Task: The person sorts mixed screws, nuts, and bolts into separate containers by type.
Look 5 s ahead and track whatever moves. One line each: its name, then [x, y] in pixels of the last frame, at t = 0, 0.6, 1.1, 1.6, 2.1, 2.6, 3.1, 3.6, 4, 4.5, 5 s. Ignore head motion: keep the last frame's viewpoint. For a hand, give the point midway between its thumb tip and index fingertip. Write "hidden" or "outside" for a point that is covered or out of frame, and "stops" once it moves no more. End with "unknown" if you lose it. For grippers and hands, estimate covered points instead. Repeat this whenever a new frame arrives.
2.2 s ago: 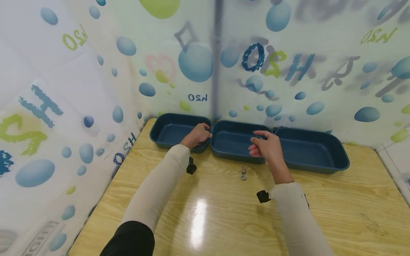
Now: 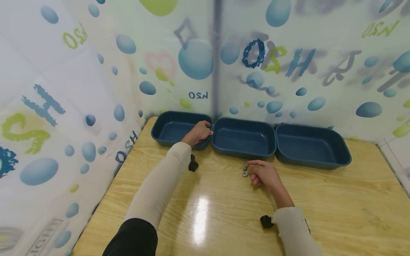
small metal nut: [245, 169] [245, 168] [245, 168] [245, 166] [250, 151] [258, 139] [247, 151] stops
right hand: [244, 166] [241, 168] [241, 168] [241, 165] [247, 149] [254, 138] [254, 140] [251, 143] [245, 156] [240, 173] [239, 174]

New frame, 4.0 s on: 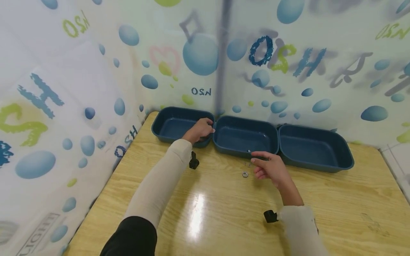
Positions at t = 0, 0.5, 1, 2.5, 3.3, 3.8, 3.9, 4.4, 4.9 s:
large silver hex nut: [245, 174] [245, 174] [245, 174] [258, 149] [264, 152] stops
right hand: [248, 156] [241, 173] [241, 173] [254, 149] [258, 142] [255, 147] [254, 148] [246, 157] [243, 162]

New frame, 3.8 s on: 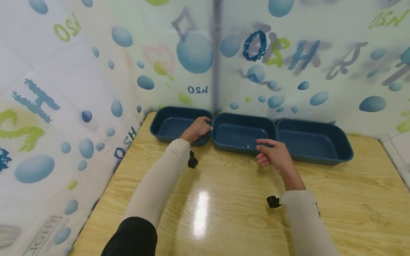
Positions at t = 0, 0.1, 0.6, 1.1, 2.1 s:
small thin screw: [247, 161] [247, 161] [247, 161] [246, 160] [268, 146]
right hand: [253, 143] [252, 145] [244, 154] [242, 159] [265, 144]

